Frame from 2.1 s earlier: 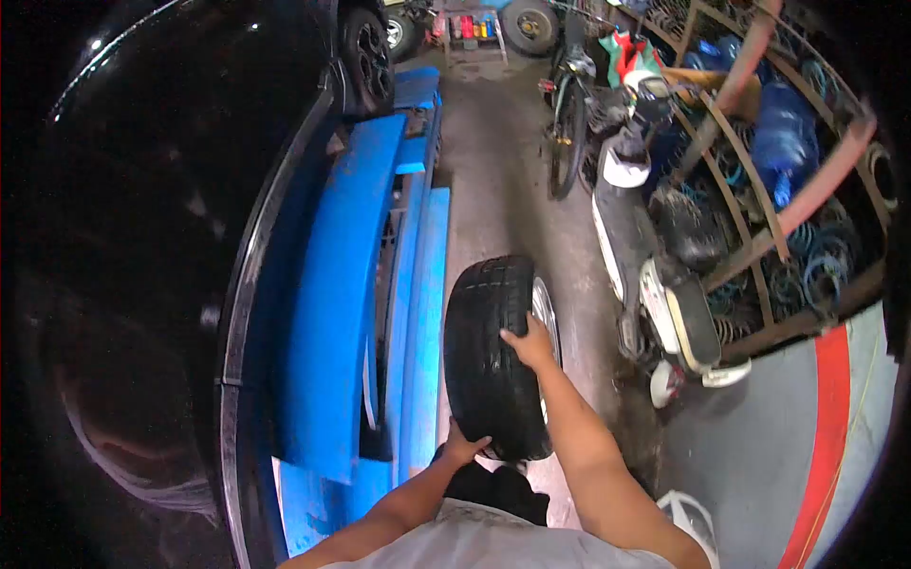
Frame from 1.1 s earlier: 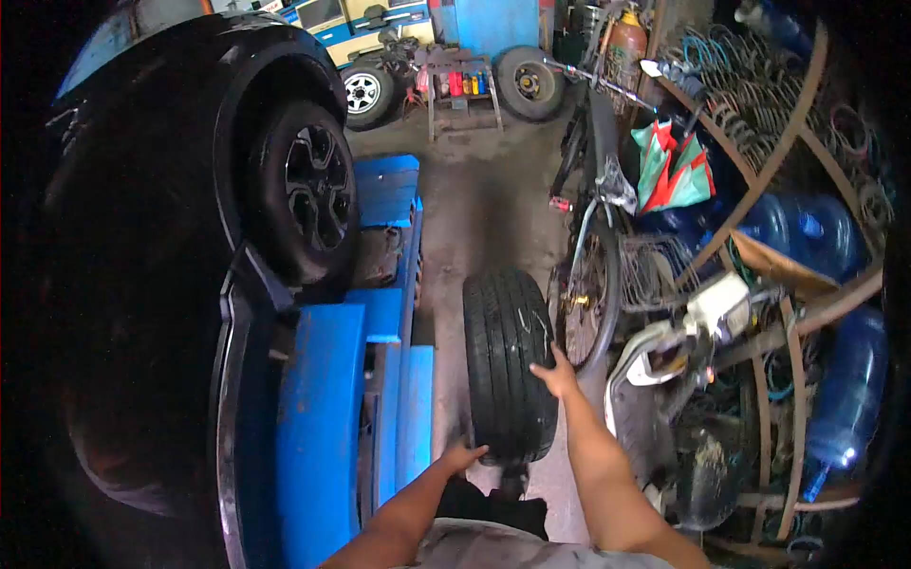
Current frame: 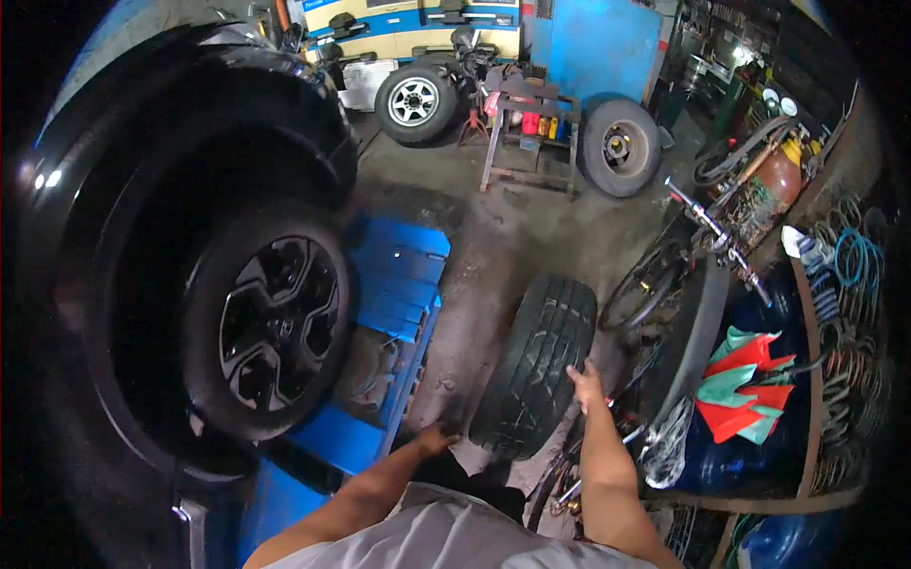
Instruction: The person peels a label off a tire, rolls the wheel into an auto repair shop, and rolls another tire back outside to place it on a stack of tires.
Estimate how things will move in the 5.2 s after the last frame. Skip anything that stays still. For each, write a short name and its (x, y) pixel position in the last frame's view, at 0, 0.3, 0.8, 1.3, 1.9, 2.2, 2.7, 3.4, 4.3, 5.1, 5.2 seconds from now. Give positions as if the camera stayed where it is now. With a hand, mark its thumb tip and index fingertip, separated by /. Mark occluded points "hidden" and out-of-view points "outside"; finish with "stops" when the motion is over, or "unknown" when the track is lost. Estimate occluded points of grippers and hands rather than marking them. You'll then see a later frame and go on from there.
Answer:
black tire on silver multi-spoke alloy wheel: (534, 367) (558, 315) (561, 255) (530, 222) (515, 187) (518, 164) (538, 167) (549, 199) (526, 147) stops
left hand: (462, 440)/(451, 427) (484, 352)/(476, 348) (533, 259)/(528, 255) (515, 202)/(495, 212) (478, 153)/(471, 174) (505, 129)/(483, 140) (527, 126)/(512, 127) (556, 150)/(546, 153) (526, 236)/(519, 248) (517, 157)/(518, 163) (512, 141)/(519, 142)
right hand: (568, 369)/(586, 359) (578, 332)/(603, 323) (580, 222)/(601, 214) (538, 160)/(546, 161) (543, 150)/(551, 147) (535, 133)/(543, 134) (554, 143)/(559, 157) (601, 175)/(590, 184) (538, 118)/(536, 105) (525, 144)/(507, 135) (516, 138)/(497, 131)

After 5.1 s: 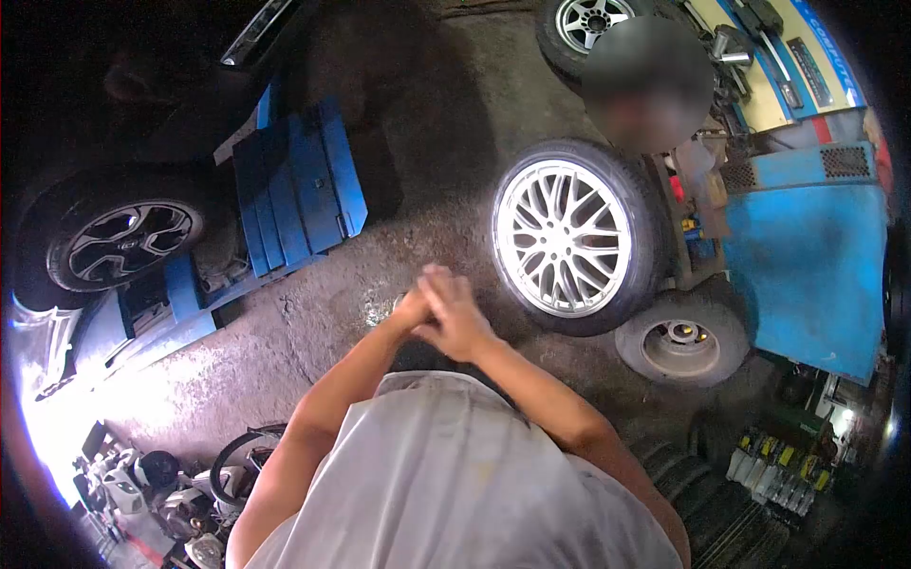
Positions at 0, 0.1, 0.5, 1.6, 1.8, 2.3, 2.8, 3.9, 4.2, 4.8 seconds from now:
left hand: (444, 290)/(453, 287) (448, 277)/(474, 278) (345, 301)/(369, 293) (296, 418)/(288, 412) (315, 443)/(316, 443) (260, 468)/(266, 466) (239, 469)/(249, 470) (134, 465)/(138, 465) (135, 460)/(141, 461) (125, 458)/(130, 459)
right hand: (424, 322)/(436, 271) (385, 324)/(392, 268) (362, 271)/(366, 259) (379, 283)/(386, 280) (308, 296)/(315, 292) (255, 342)/(261, 335) (183, 336)/(188, 329) (121, 376)/(123, 371) (102, 393)/(106, 388) (89, 416)/(90, 410)

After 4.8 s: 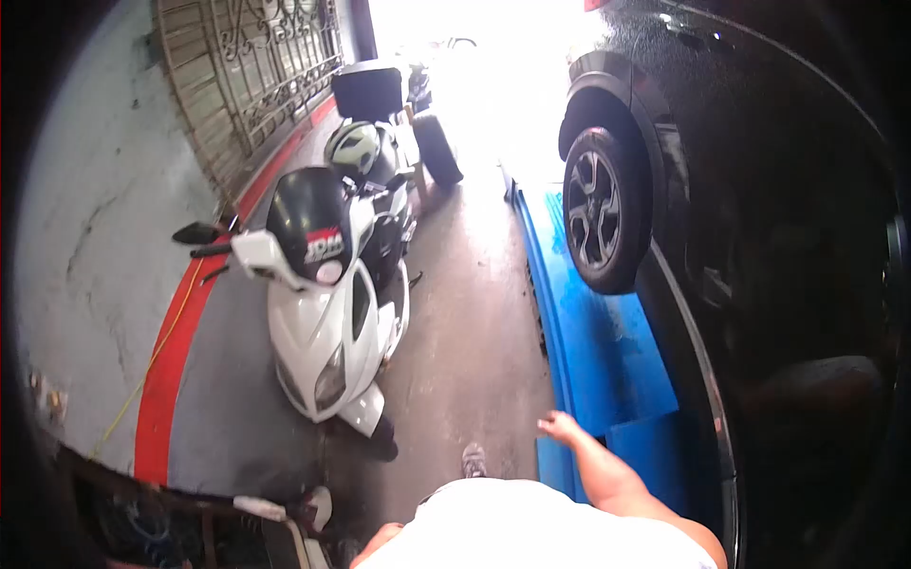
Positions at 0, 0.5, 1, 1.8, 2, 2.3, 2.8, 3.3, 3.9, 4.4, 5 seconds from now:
left hand: (412, 523)/(407, 523) (432, 300)/(429, 301) (439, 293)/(434, 301) (443, 149)/(441, 152) (448, 156)/(445, 161) (447, 148)/(444, 153) (455, 101)/(456, 103) (458, 98)/(457, 100) (466, 91)/(463, 90) (481, 78)/(481, 78) (504, 76)/(504, 76)
right hand: (536, 425)/(545, 420) (570, 406)/(573, 420) (520, 201)/(524, 205) (535, 197)/(539, 204) (526, 175)/(531, 180) (500, 117)/(503, 120) (501, 119)/(505, 123) (507, 118)/(510, 123) (502, 91)/(505, 94) (511, 97)/(512, 101) (536, 76)/(537, 78)

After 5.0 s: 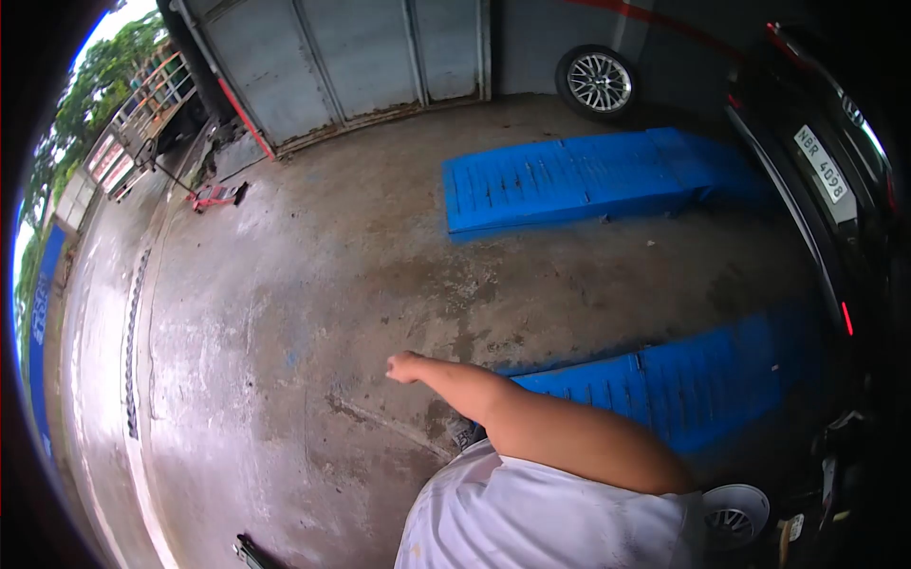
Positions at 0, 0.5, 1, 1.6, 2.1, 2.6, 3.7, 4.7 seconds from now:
left hand: (396, 515)/(400, 518) (329, 382)/(331, 388) (290, 196)/(291, 199) (316, 180)/(317, 186) (329, 117)/(330, 120) (411, 56)/(413, 58) (563, 43)/(562, 44) (633, 66)/(634, 69)
right hand: (389, 378)/(395, 373) (449, 299)/(459, 302) (461, 300)/(462, 298) (418, 113)/(425, 117) (416, 128)/(420, 134) (450, 104)/(452, 110) (539, 88)/(536, 91) (668, 97)/(667, 98)

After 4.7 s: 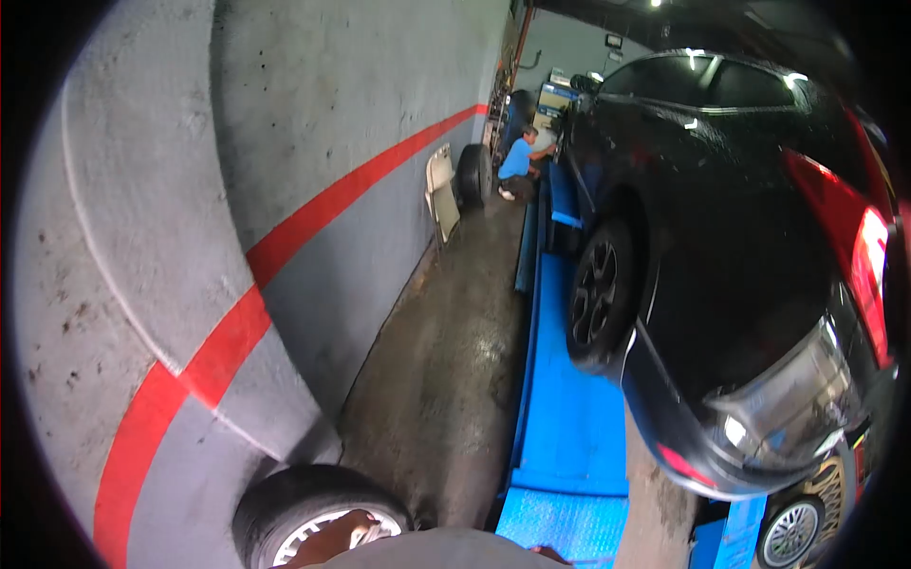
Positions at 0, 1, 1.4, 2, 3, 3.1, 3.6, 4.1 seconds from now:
left hand: (378, 525)/(379, 520) (418, 352)/(415, 358) (441, 258)/(438, 261) (467, 223)/(464, 226) (480, 163)/(479, 165) (482, 162)/(481, 164) (488, 153)/(487, 153) (477, 141)/(484, 138)
right hand: (529, 543)/(528, 545) (520, 285)/(520, 287) (527, 278)/(525, 281) (537, 237)/(539, 242) (527, 200)/(526, 202) (525, 199)/(524, 201) (525, 173)/(524, 175) (510, 183)/(510, 186)

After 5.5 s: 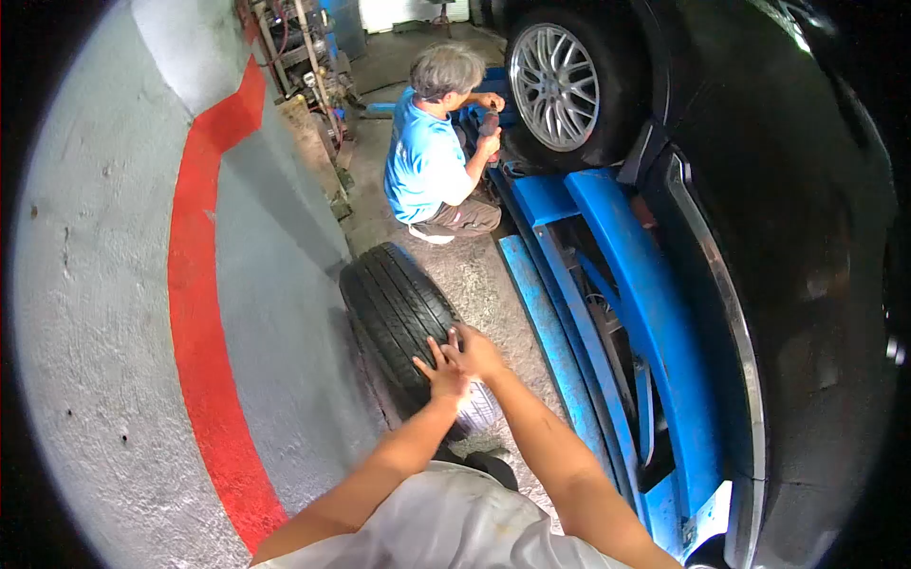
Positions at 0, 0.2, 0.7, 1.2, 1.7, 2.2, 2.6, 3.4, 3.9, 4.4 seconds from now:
worn black tire on dull gray rim: (413, 336) (417, 334) (441, 349) (468, 367) (513, 397) (539, 435) (562, 485) outside outside outside
left hand: (467, 373)/(464, 340) (499, 390)/(493, 360) (396, 339)/(392, 312) (430, 375)/(446, 319) (549, 455)/(574, 412) (581, 495)/(615, 468) (626, 522)/(643, 508) (626, 531)/(629, 520) outside outside
right hand: (444, 349)/(456, 327) (412, 352)/(439, 313) (448, 378)/(478, 325) (530, 426)/(550, 375) (582, 440)/(598, 450) (605, 521)/(591, 528) (606, 561)/(581, 561) outside outside outside

